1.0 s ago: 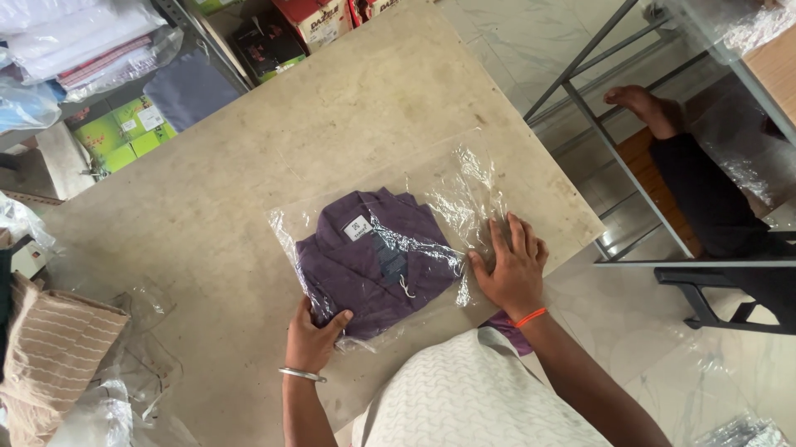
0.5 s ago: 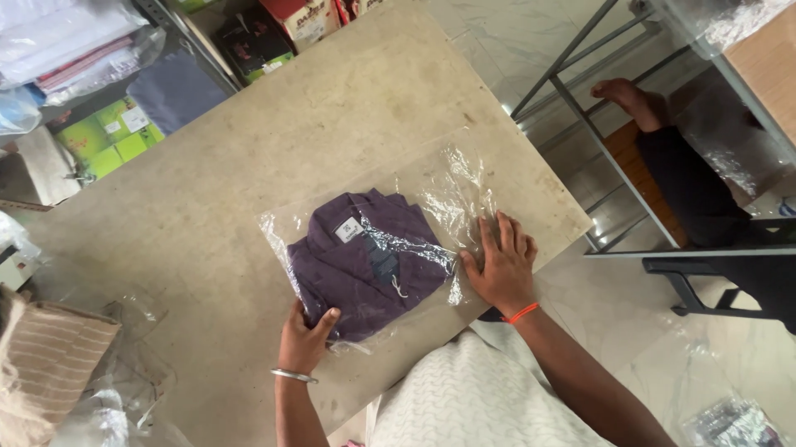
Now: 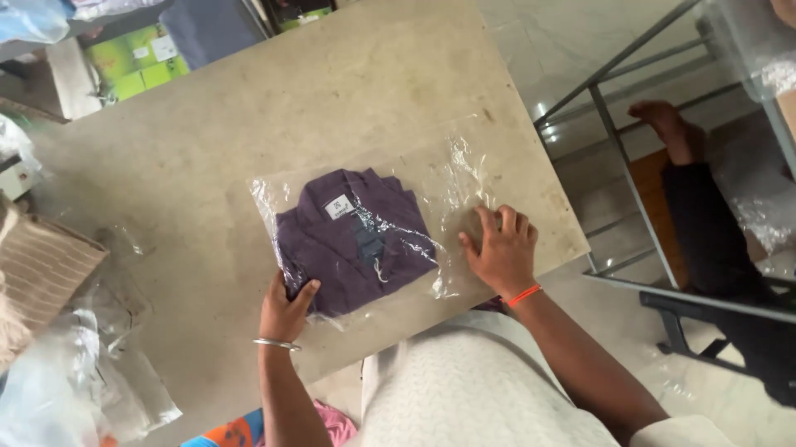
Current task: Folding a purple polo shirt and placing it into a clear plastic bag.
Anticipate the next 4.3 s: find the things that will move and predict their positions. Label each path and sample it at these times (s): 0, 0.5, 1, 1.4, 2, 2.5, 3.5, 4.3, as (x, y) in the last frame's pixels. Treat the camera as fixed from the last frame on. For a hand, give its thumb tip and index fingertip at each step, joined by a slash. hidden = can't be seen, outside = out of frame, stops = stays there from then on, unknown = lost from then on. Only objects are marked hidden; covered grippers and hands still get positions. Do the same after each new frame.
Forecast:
purple polo shirt in clear plastic bag: (359, 240) (359, 255) (353, 254) (358, 255) (362, 253) (395, 253) (564, 282) (519, 308)
left hand: (317, 285)/(299, 271) (325, 308)/(309, 299) (323, 304)/(306, 287) (323, 310)/(301, 281) (313, 317)/(305, 296) (355, 305)/(345, 290) (459, 331)/(466, 308) (458, 322)/(461, 317)
right hand: (462, 238)/(480, 211) (464, 230)/(475, 197) (464, 237)/(499, 190) (463, 235)/(475, 237) (496, 241)/(490, 236) (530, 316)/(541, 320) (546, 320)/(531, 315) (522, 315)/(514, 308)

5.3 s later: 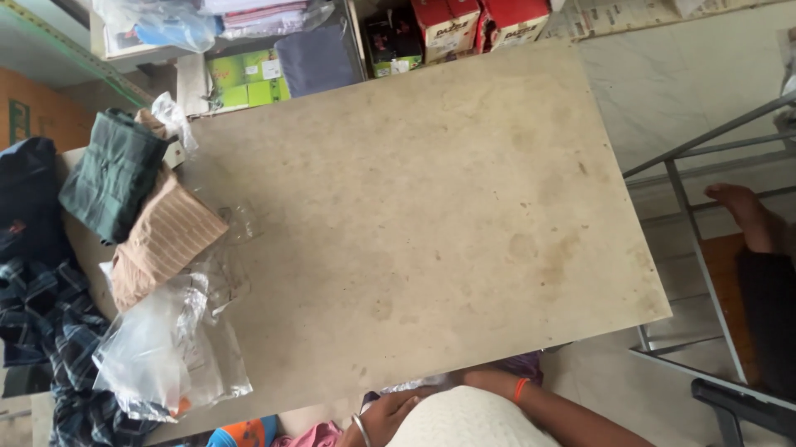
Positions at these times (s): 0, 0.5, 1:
left hand: (417, 401)/(427, 394) (408, 404)/(421, 390) (284, 360)/(293, 343)
right hand: (454, 376)/(441, 354) (516, 382)/(495, 362) (506, 323)/(505, 320)

